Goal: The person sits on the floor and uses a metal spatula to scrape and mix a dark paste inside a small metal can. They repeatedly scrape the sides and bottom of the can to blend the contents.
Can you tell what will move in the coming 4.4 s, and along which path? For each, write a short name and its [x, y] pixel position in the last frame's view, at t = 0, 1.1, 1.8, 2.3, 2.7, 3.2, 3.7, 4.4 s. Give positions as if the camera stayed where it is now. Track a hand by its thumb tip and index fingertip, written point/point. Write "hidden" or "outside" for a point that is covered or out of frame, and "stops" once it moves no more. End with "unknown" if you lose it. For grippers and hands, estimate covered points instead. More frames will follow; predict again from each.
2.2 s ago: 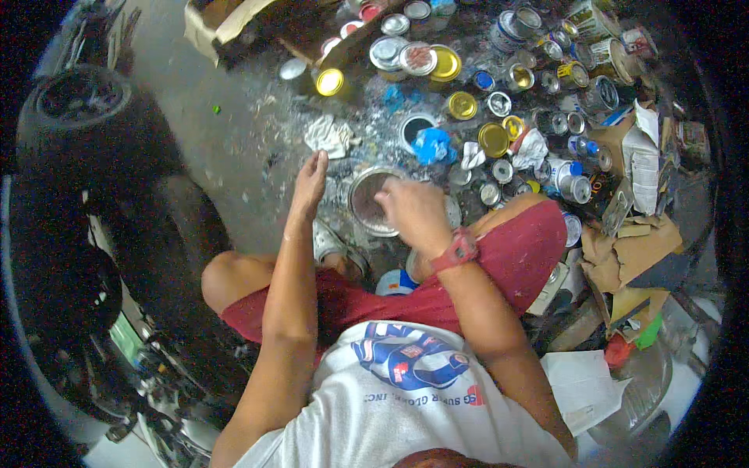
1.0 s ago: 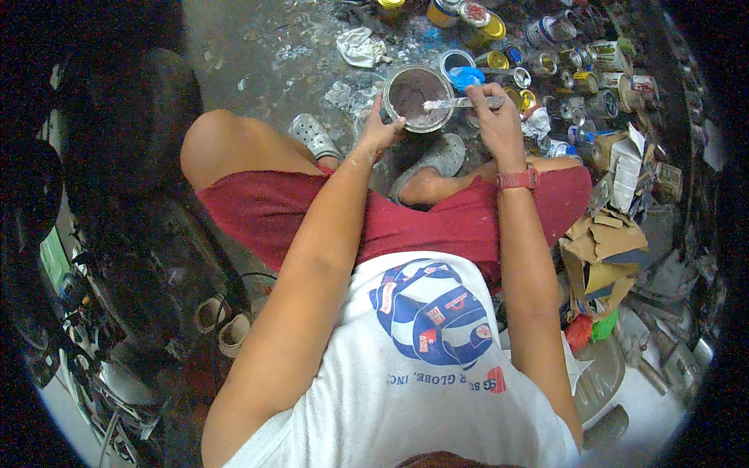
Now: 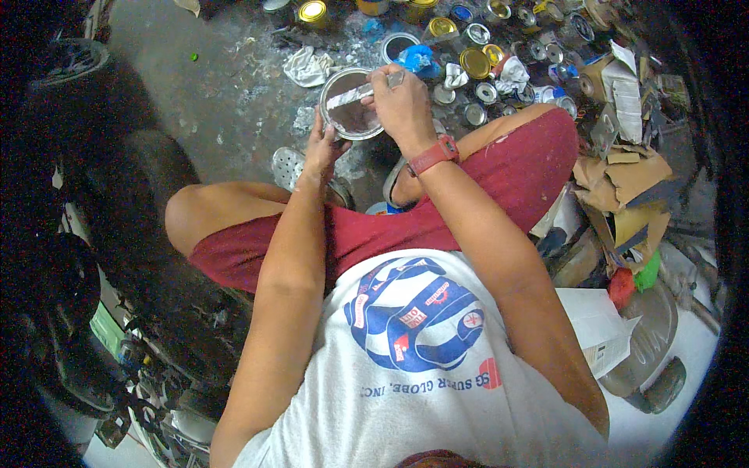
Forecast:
blue-labelled metal can of paste: [352, 104] [362, 118] [348, 126] [348, 132] [352, 129] [349, 122] [355, 121] [353, 116]
long metal spatula: [364, 91] [392, 110] [378, 128] [368, 143] [372, 133] [375, 134] [379, 137] [377, 124]
left hand: [332, 124]/[317, 106] [337, 135]/[322, 117] [363, 166]/[328, 108] [356, 173]/[330, 114] [364, 165]/[330, 107] [365, 148]/[324, 107] [368, 150]/[333, 101] [371, 138]/[330, 97]
right hand: [376, 70]/[372, 80] [390, 84]/[401, 88] [381, 125]/[383, 124] [363, 143]/[368, 141] [375, 130]/[382, 128] [371, 146]/[374, 141] [377, 142]/[376, 137] [378, 129]/[376, 126]

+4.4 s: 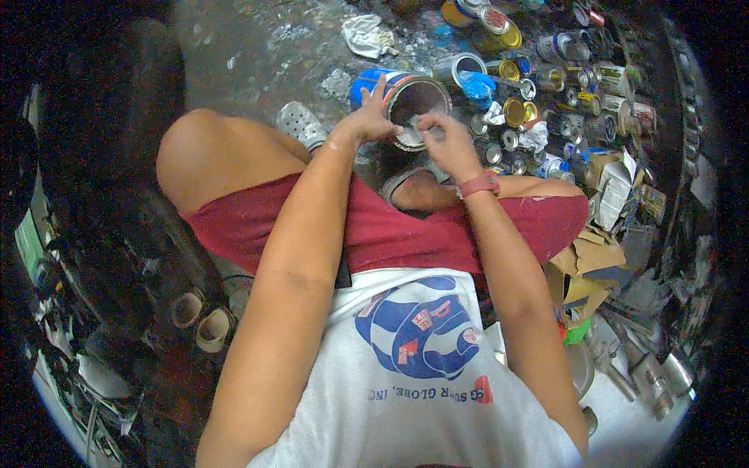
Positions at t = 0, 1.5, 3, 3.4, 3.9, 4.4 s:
blue-labelled metal can of paste: [405, 106] [415, 102] [394, 106] [412, 100] [418, 95] [419, 97]
long metal spatula: [425, 126] [450, 112] [399, 118] [424, 104] [454, 99] [446, 107]
left hand: [403, 133]/[379, 74] [419, 123]/[383, 72] [382, 124]/[364, 82] [401, 107]/[374, 75] [403, 88]/[382, 67] [417, 95]/[390, 66]
right hand: [425, 132]/[423, 127] [463, 132]/[456, 120] [403, 116]/[396, 111] [431, 113]/[425, 104] [463, 112]/[459, 104] [462, 107]/[459, 105]

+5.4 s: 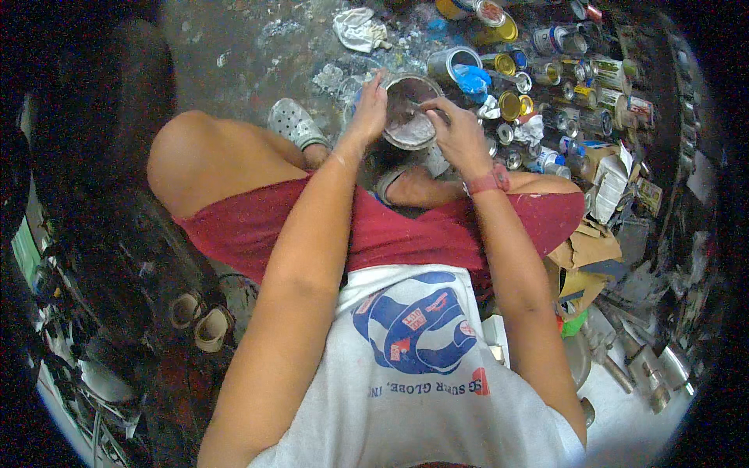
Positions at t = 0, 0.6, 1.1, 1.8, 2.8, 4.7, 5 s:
blue-labelled metal can of paste: [407, 111] [392, 98] [400, 98] [409, 89] [404, 96] [407, 108] [406, 99]
long metal spatula: [425, 110] [413, 101] [406, 105] [425, 102] [439, 122] [402, 122] [431, 109]
left hand: [382, 88]/[381, 73] [363, 68]/[368, 63] [373, 67]/[380, 65] [387, 52]/[385, 57] [381, 60]/[384, 59] [385, 72]/[391, 69] [377, 68]/[372, 59]
right hand: [429, 114]/[425, 104] [422, 118]/[413, 105] [422, 123]/[405, 110] [441, 132]/[429, 114] [458, 151]/[448, 129] [410, 114]/[405, 109] [445, 133]/[439, 120]

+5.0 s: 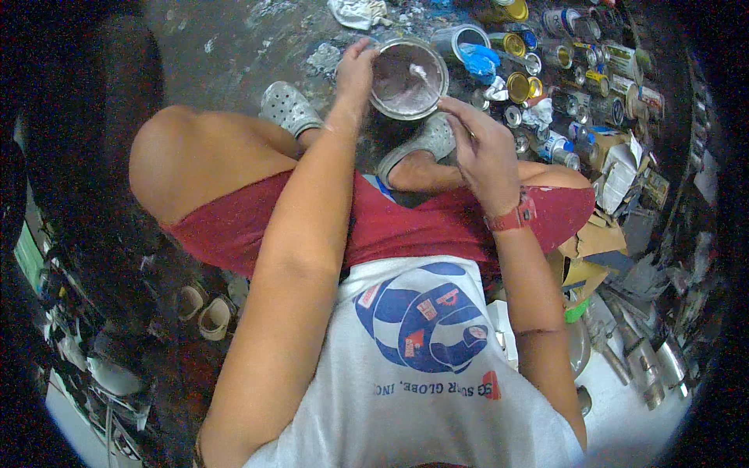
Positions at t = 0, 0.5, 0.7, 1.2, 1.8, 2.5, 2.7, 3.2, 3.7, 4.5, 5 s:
blue-labelled metal can of paste: [406, 80] [416, 63] [418, 63] [422, 62] [424, 60] [416, 65] stops
long metal spatula: [434, 94] [445, 88] [451, 83] [438, 71] [455, 71] [461, 68] [445, 76] [434, 68] [433, 61] [427, 71] [427, 66]
left hand: [374, 47]/[369, 37] [392, 34]/[394, 22] [413, 33]/[400, 25] [405, 29]/[409, 19] [408, 28]/[411, 16] [402, 34]/[407, 21] [399, 34]/[404, 23] [397, 39]/[403, 27] [397, 40]/[402, 28] [396, 38]/[402, 28] [398, 33]/[403, 24]
right hand: [450, 119]/[443, 105] [453, 122]/[446, 102] [460, 104]/[455, 87] [440, 75]/[439, 70] [462, 83]/[460, 74] [480, 67]/[474, 64] [461, 80]/[459, 77] [438, 67]/[438, 64] [437, 56]/[440, 54] [438, 89]/[429, 74] [445, 97]/[426, 75]

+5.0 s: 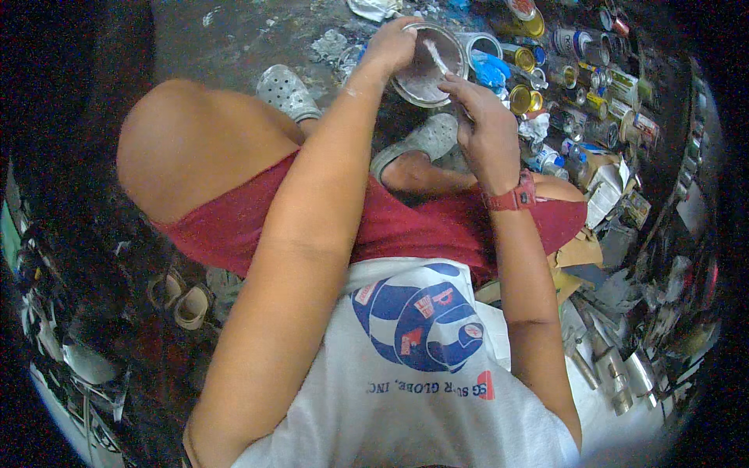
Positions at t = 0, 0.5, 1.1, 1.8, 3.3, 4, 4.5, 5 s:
blue-labelled metal can of paste: [424, 64] [410, 70] [405, 75] [429, 72] [398, 67] [416, 61] stops
long metal spatula: [446, 73] [448, 73] [435, 92] [465, 87] [432, 81] [458, 86] [455, 71] [457, 62]
left hand: [413, 30]/[420, 21] [410, 36]/[372, 25] [377, 39]/[381, 29] [432, 28]/[433, 27] [338, 0]/[370, 19] [399, 12]/[394, 16] [406, 5]/[392, 11] [405, 8]/[400, 14]
right hand: [458, 106]/[444, 82] [449, 77]/[453, 63] [446, 91]/[448, 83] [468, 90]/[463, 82] [436, 79]/[431, 76] [459, 93]/[456, 81] [454, 84]/[453, 69] [458, 65]/[457, 51]

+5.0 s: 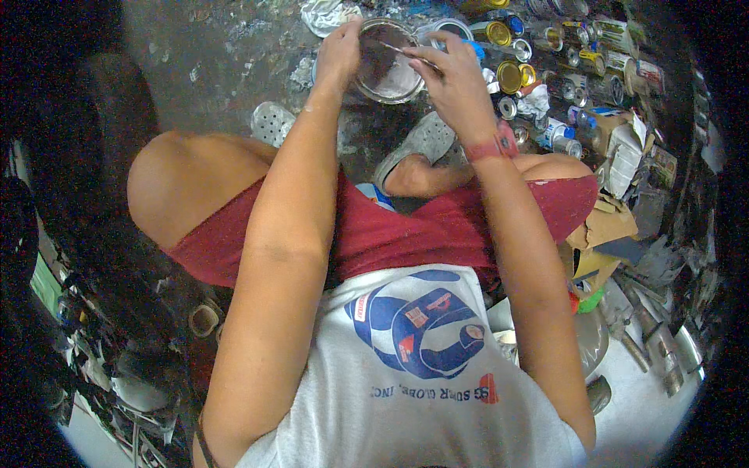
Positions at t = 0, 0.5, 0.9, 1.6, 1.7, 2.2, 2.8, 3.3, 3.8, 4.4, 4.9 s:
blue-labelled metal can of paste: [385, 61] [373, 78] [380, 87] [380, 73] [383, 74] [383, 68] [384, 67] [387, 73] [383, 74] [366, 77] [371, 70]
long metal spatula: [412, 56] [403, 85] [411, 107] [404, 90] [404, 83] [408, 88] [399, 76] [410, 90] [411, 95] [461, 102] [419, 102]
left hand: [355, 18]/[357, 24] [306, 32]/[328, 37] [354, 43]/[352, 50] [352, 27]/[351, 41] [358, 24]/[356, 38] [351, 20]/[348, 37] [351, 22]/[352, 30] [361, 22]/[355, 35] [355, 23]/[354, 41] [332, 34]/[336, 44] [333, 28]/[329, 41]
right hand: [414, 59]/[408, 45] [404, 80]/[406, 77] [414, 119]/[410, 107] [411, 108]/[404, 91] [407, 99]/[400, 84] [438, 118]/[414, 95] [420, 94]/[402, 78] [440, 134]/[420, 112] [438, 119]/[421, 99] [528, 115]/[518, 103] [453, 141]/[453, 120]

